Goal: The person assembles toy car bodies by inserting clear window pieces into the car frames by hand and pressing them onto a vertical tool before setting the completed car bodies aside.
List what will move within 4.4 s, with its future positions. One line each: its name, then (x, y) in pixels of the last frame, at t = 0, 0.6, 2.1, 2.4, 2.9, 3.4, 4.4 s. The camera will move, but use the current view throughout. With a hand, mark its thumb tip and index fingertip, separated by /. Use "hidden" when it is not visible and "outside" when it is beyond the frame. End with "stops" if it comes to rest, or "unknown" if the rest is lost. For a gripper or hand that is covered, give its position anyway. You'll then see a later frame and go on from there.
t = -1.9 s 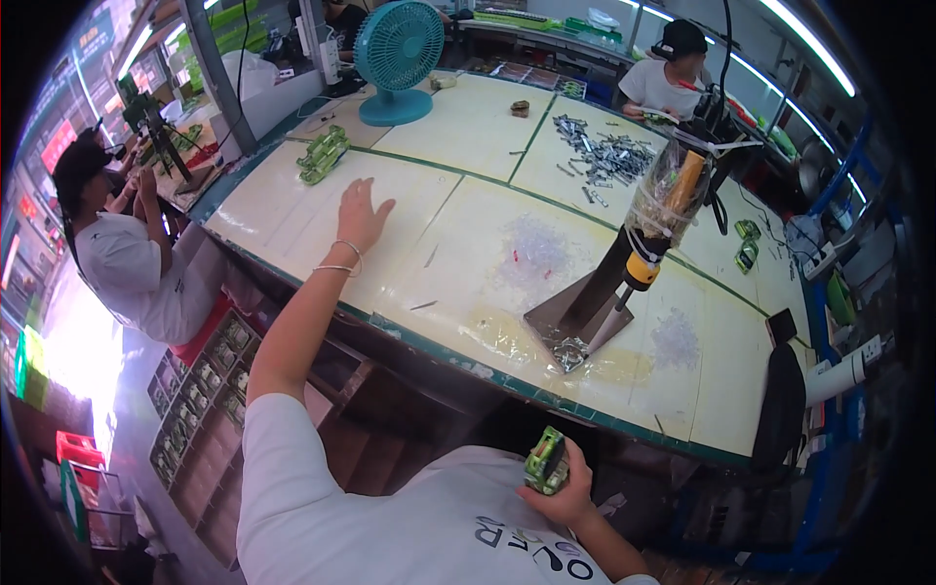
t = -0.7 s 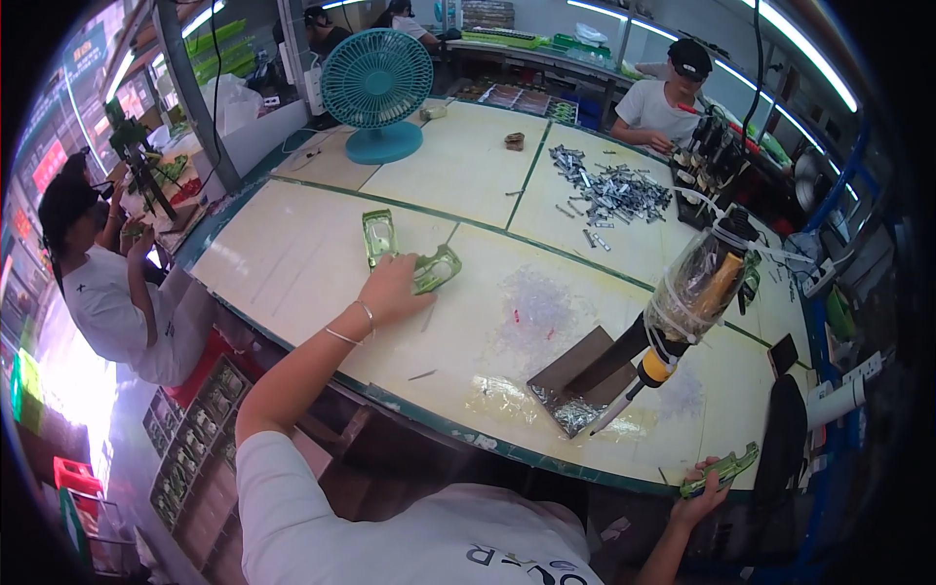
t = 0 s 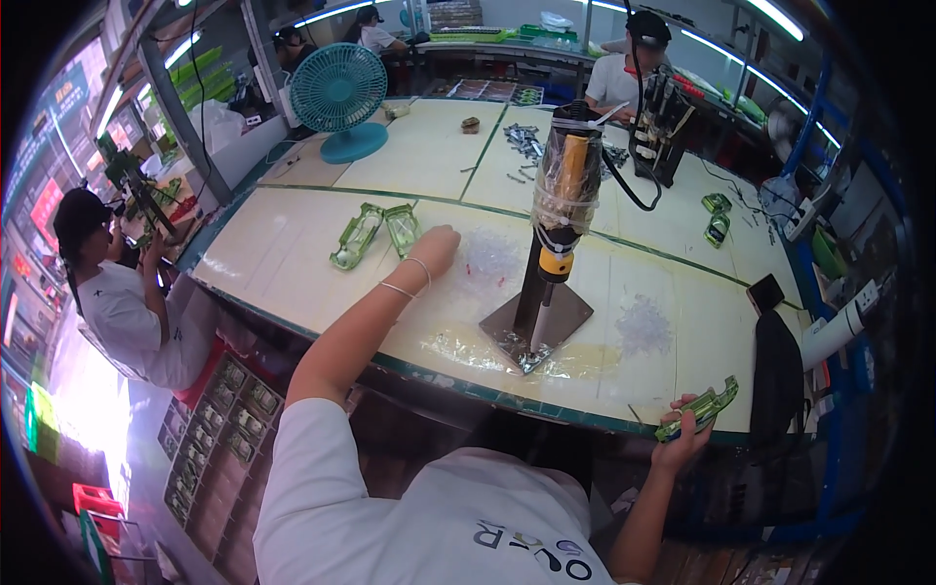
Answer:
green toy car body: (698, 411) (696, 407) (534, 454) (531, 454) (505, 467) (497, 467) (501, 460)
left hand: (450, 248)/(451, 248) (436, 251)/(434, 248) (502, 464)/(513, 440) (497, 463)/(517, 446) (469, 431)/(496, 438) (465, 433)/(488, 438) (472, 430)/(496, 437)
right hand: (684, 414)/(709, 389) (683, 409)/(706, 384) (523, 483)/(554, 432) (521, 486)/(549, 436) (569, 431)/(581, 406) (676, 334)/(675, 332) (696, 365)/(691, 358)

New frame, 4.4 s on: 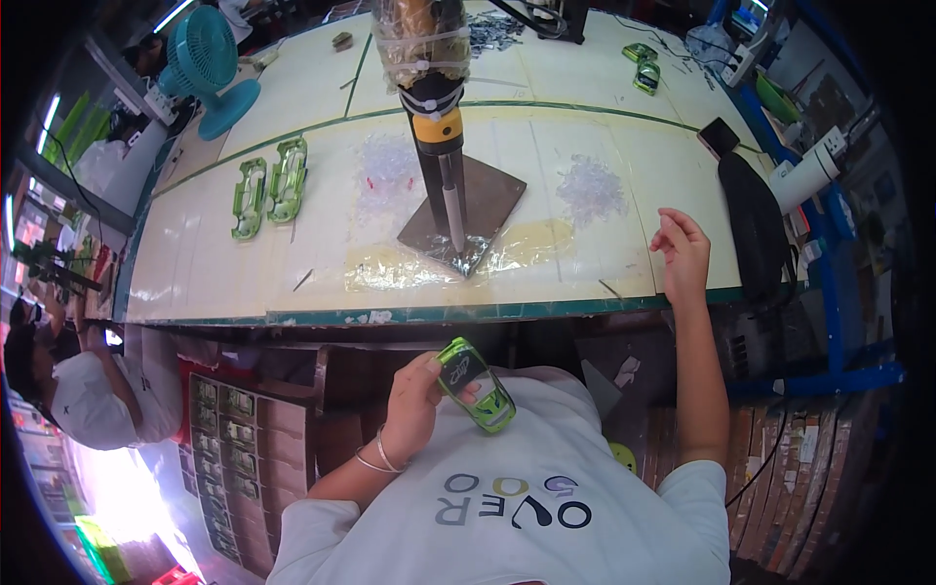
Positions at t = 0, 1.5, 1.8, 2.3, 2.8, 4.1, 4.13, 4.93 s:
green toy car body: (475, 385) (500, 386) (493, 362) (499, 363) (497, 305) (501, 298) (501, 296) (511, 285)
left hand: (431, 361)/(461, 360) (477, 389)/(491, 371) (478, 389)/(479, 349) (464, 391)/(462, 316) (482, 349)/(451, 251) (484, 356)/(444, 263) (481, 360)/(439, 266) (491, 410)/(430, 275)
right hand: (664, 220)/(656, 214) (508, 375)/(503, 344) (471, 411)/(472, 379) (513, 341)/(487, 302) (514, 265)/(484, 245) (520, 261)/(478, 257) (519, 261)/(475, 262) (527, 248)/(474, 260)

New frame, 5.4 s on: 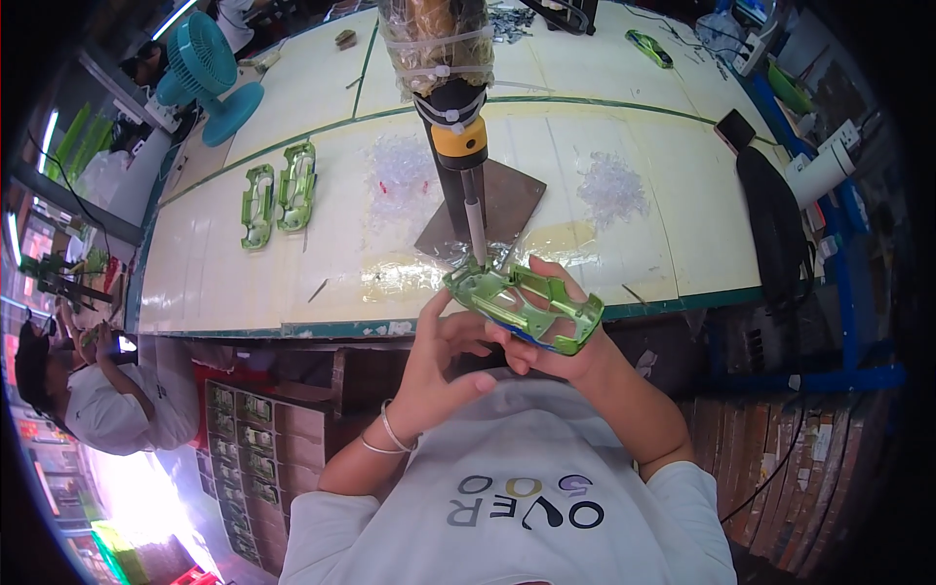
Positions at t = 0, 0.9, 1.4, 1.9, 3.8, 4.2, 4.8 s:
green toy car body: (524, 304) (682, 123) (676, 113) stops
green toy car body: (297, 186) (299, 273) (500, 384) (512, 385) (518, 370) (511, 377) (512, 393)
left hand: (495, 387)/(443, 284) (287, 307)/(286, 309) (409, 290)/(401, 293) (356, 239)/(353, 241) (482, 393)/(493, 371) (459, 373)/(482, 354) (456, 371)/(483, 362)
right hand: (540, 258)/(495, 286) (685, 144)/(701, 126) (491, 427)/(504, 338) (502, 422)/(517, 344) (516, 403)/(524, 334) (517, 403)/(521, 347) (651, 205)/(652, 207)

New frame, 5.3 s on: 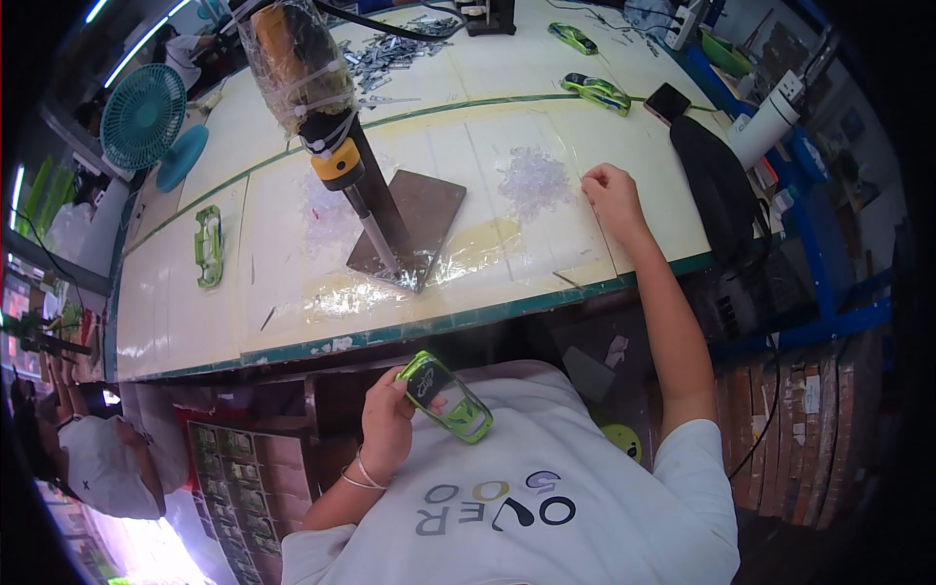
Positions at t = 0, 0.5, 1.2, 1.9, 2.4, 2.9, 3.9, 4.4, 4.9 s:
green toy car body: (445, 396) (436, 385) (450, 388) (450, 387) (452, 387) (442, 371) (430, 330) (437, 328) (445, 325)
left hand: (401, 382)/(425, 369) (399, 376)/(424, 365) (436, 393)/(452, 378) (443, 395)/(455, 374) (446, 397)/(457, 375) (445, 398)/(437, 356) (428, 367)/(403, 272) (425, 361)/(408, 276) (445, 364)/(405, 274)
right hand: (588, 186)/(587, 186) (597, 213)/(589, 203) (479, 369)/(474, 357) (485, 373)/(480, 361) (485, 374)/(481, 361) (447, 415)/(438, 375) (460, 280)/(417, 272) (479, 272)/(407, 284) (478, 273)/(434, 269)

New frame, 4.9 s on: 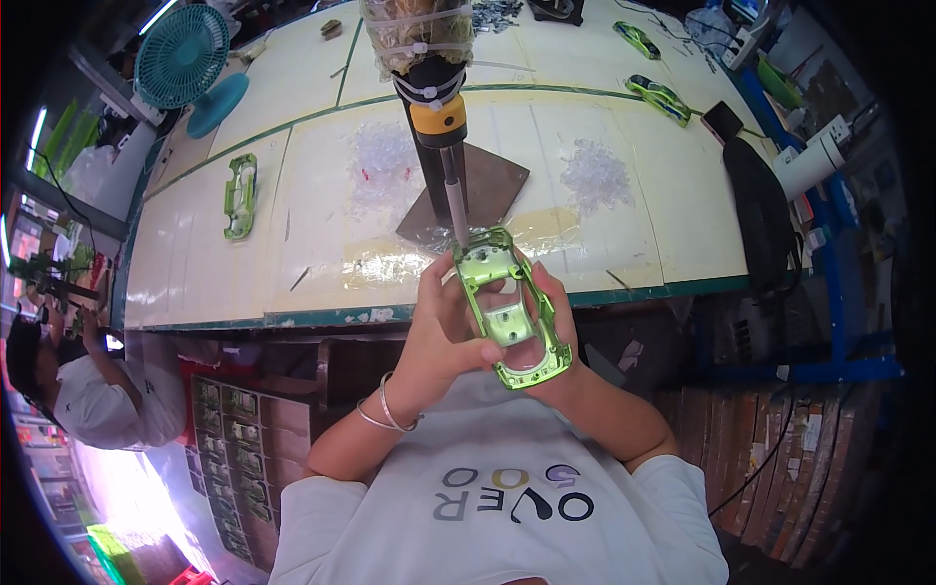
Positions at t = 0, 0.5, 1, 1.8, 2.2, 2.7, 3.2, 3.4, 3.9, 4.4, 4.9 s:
green toy car body: (510, 309) (522, 292) (525, 291) (603, 300) (658, 139) (665, 119) stops
green toy car body: (240, 196) (240, 196) (240, 196) (240, 196) (241, 326) (450, 392) (506, 371) (511, 370) (502, 354) stops
left hand: (504, 350)/(462, 249) (495, 410)/(430, 265) (500, 421)/(436, 267) (255, 254)/(239, 235) (204, 333)/(213, 337) (412, 354)/(421, 370) (331, 214)/(327, 213) (341, 226)/(343, 221) (432, 369)/(438, 350) (463, 384)/(470, 357) (460, 386)/(470, 359)
right hand: (540, 259)/(492, 248) (528, 238)/(477, 270) (535, 241)/(485, 264) (628, 282)/(592, 266) (662, 161)/(669, 132) (482, 419)/(467, 343) (500, 408)/(507, 332) (503, 409)/(509, 333) (496, 397)/(504, 316) (496, 390)/(502, 316) (506, 388)/(506, 316)

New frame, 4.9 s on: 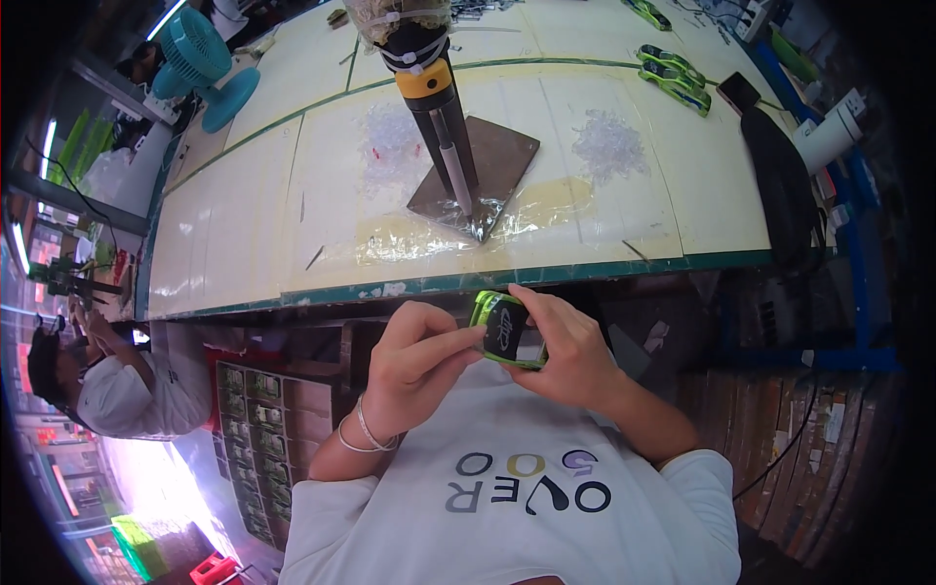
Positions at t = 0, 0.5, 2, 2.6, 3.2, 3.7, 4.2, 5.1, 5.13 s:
green toy car body: (507, 329) (512, 328) (505, 351) (522, 361) (513, 401) (517, 407) (470, 352) (504, 284) (505, 285)
left hand: (470, 360)/(478, 331) (491, 362)/(492, 320) (471, 330)/(499, 334) (491, 342)/(514, 346) (514, 359)/(530, 374) (523, 380)/(535, 389) (465, 364)/(488, 343) (493, 327)/(470, 243) (492, 322)/(468, 240)
right hand: (520, 364)/(516, 288) (506, 367)/(517, 295) (602, 227)/(606, 229) (538, 327)/(541, 328) (554, 351)/(550, 340) (556, 358)/(552, 353) (472, 385)/(463, 345) (526, 236)/(492, 224) (524, 232)/(488, 222)

